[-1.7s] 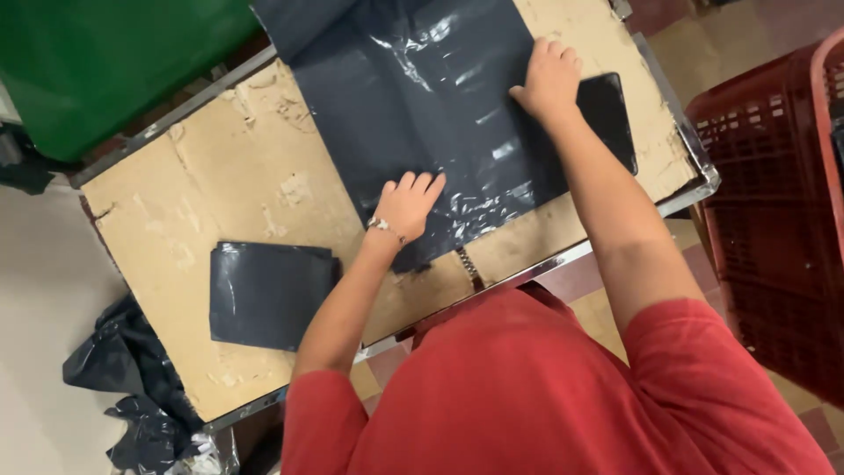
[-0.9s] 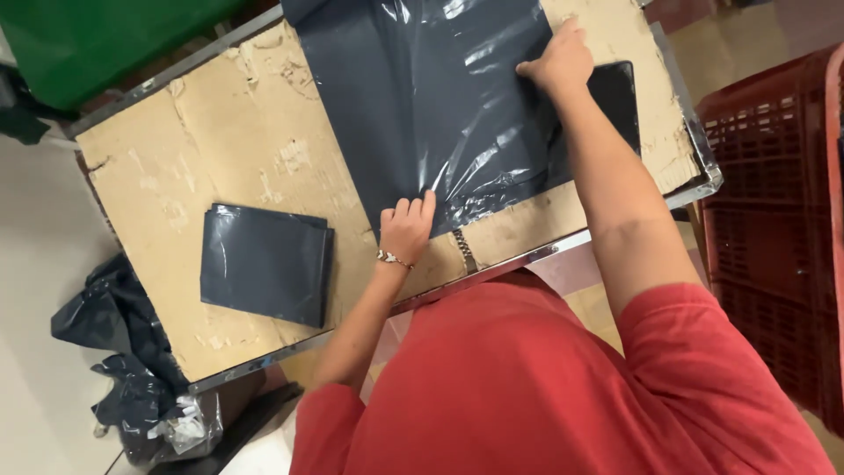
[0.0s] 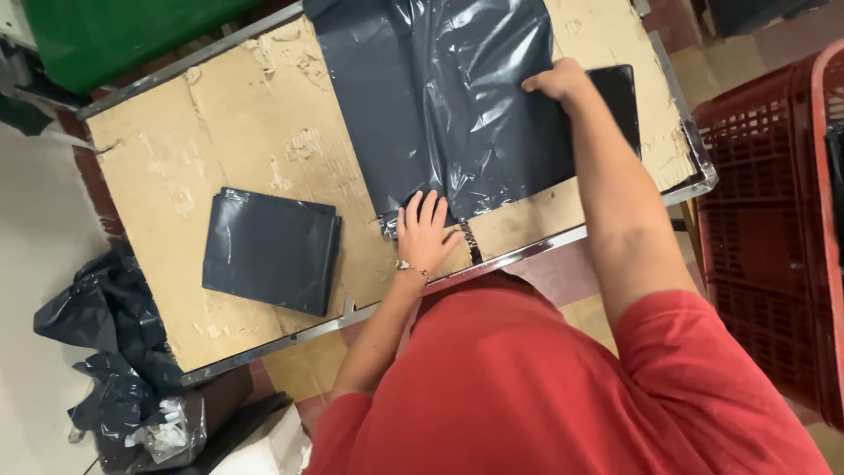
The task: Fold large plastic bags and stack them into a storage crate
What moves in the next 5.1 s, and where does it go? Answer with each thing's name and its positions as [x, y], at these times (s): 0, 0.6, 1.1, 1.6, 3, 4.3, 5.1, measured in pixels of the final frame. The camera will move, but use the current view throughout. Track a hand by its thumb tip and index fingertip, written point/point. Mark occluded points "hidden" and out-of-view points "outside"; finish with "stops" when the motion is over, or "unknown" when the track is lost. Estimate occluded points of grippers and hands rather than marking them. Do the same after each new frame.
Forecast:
large black plastic bag: [442, 99] [463, 143] [435, 226] [425, 92] [433, 137] [491, 170] [530, 150]
left hand: [462, 230]/[442, 200] [375, 269]/[388, 266] [373, 435]/[392, 432] [292, 46]/[308, 55] [311, 111]/[354, 103] [469, 135]/[475, 170] [485, 122]/[466, 115]
right hand: [525, 88]/[539, 84] [620, 127]/[587, 93] [644, 273]/[635, 211] [479, 10]/outside [519, 97]/[511, 94] [509, 234]/[510, 245] [555, 193]/[557, 193]

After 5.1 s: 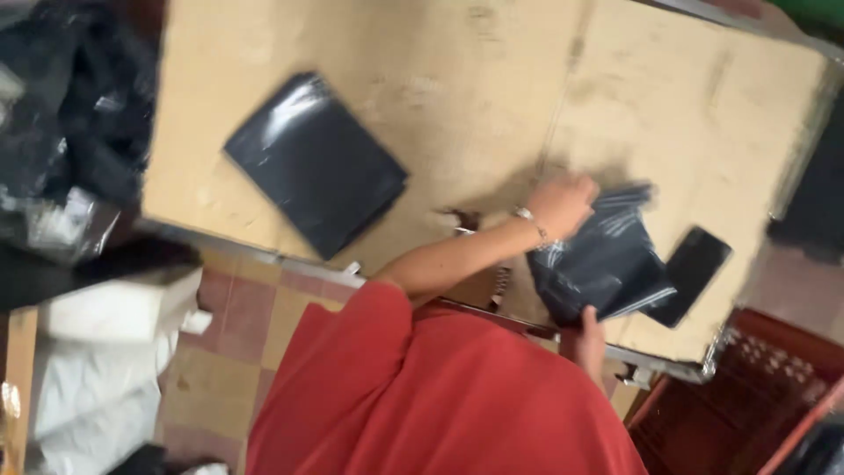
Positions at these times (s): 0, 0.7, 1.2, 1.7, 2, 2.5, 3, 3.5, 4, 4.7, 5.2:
large black plastic bag: [603, 257] [319, 168] [319, 168] hidden hidden hidden hidden hidden hidden hidden hidden
stack of folded black bags: [316, 165] [316, 165] [305, 178] [430, 288] outside outside outside outside hidden hidden hidden
large black plastic bag: hidden hidden hidden hidden hidden hidden hidden hidden hidden outside [262, 242]
large black plastic bag: hidden hidden hidden hidden hidden hidden hidden hidden outside [620, 47] [601, 104]
left hand: [592, 212]/[582, 192] [275, 132]/[254, 117] [307, 136]/[267, 98] [414, 259]/[429, 250] outside outside outside [549, 186]/[551, 172] outside [284, 72]/[292, 80] [160, 401]/[132, 387]
right hand: [589, 300]/[586, 296] [344, 213]/[355, 200] [292, 272]/[290, 224] [438, 317]/[490, 269] outside outside outside [630, 325]/[637, 315] [601, 29]/[596, 25] [523, 211]/[525, 211] [357, 319]/[371, 299]

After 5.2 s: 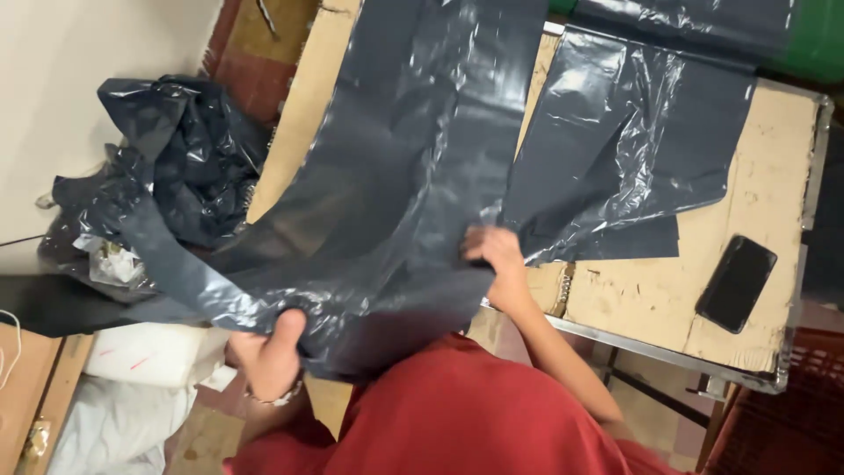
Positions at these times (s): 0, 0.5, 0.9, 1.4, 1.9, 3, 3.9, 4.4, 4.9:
large black plastic bag: [396, 185] [421, 110] [427, 111] [422, 112] [432, 123] [418, 166] [408, 195] [443, 203] [409, 174]
large black plastic bag: [633, 132] [633, 132] [633, 132] [633, 132] [633, 132] [633, 132] [633, 132] [633, 132] [596, 189]
left hand: [303, 304]/[279, 293] [333, 101]/[307, 83] [325, 184]/[314, 191] [437, 156]/[432, 120] [460, 157]/[461, 131] [319, 184]/[334, 165] [355, 272]/[344, 271] [403, 168]/[392, 159] [441, 163]/[429, 140]
right hand: [453, 274]/[465, 259] [492, 141]/[509, 140] [489, 210]/[513, 196] [508, 110]/[534, 94] [505, 71]/[524, 65] [488, 218]/[492, 186] [373, 261]/[365, 234] [461, 236]/[447, 234] [697, 215]/[709, 216]

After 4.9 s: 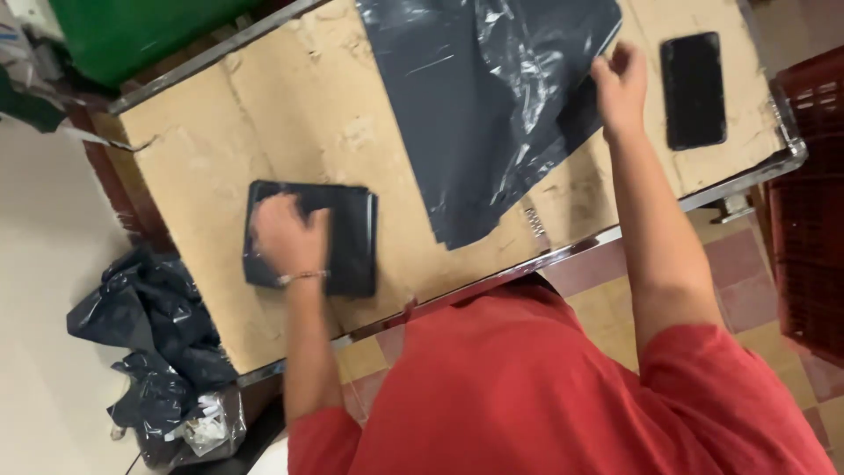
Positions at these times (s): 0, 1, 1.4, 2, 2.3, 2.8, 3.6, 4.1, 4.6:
large black plastic bag: [488, 99] [518, 116] [494, 137] [504, 127] [533, 181] [550, 113] [484, 81] stops
left hand: [327, 214]/[300, 203] [510, 251]/[520, 250] [405, 188]/[414, 195] [437, 212]/[430, 212] [475, 341]/[471, 315] [430, 259]/[425, 185] [546, 106]/[516, 55] [538, 90]/[516, 62] [487, 74]/[492, 56]
right hand: [593, 59]/[606, 47] [639, 96]/[638, 88] [614, 131]/[617, 139] [631, 153]/[633, 147] [742, 249]/[742, 227] [770, 44]/[781, 35] outside outside outside

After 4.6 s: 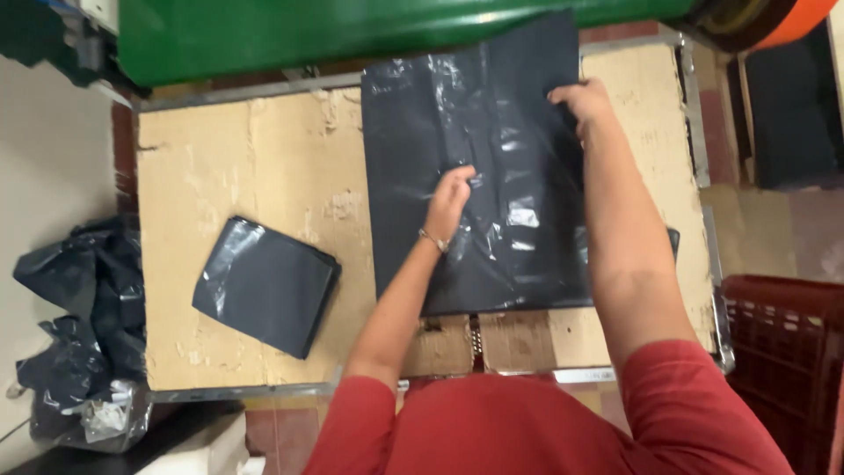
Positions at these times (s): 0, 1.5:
large black plastic bag: [477, 178] [477, 274]
left hand: [465, 186]/[474, 173] [395, 325]/[387, 321]
right hand: [544, 101]/[556, 88] [528, 341]/[526, 323]

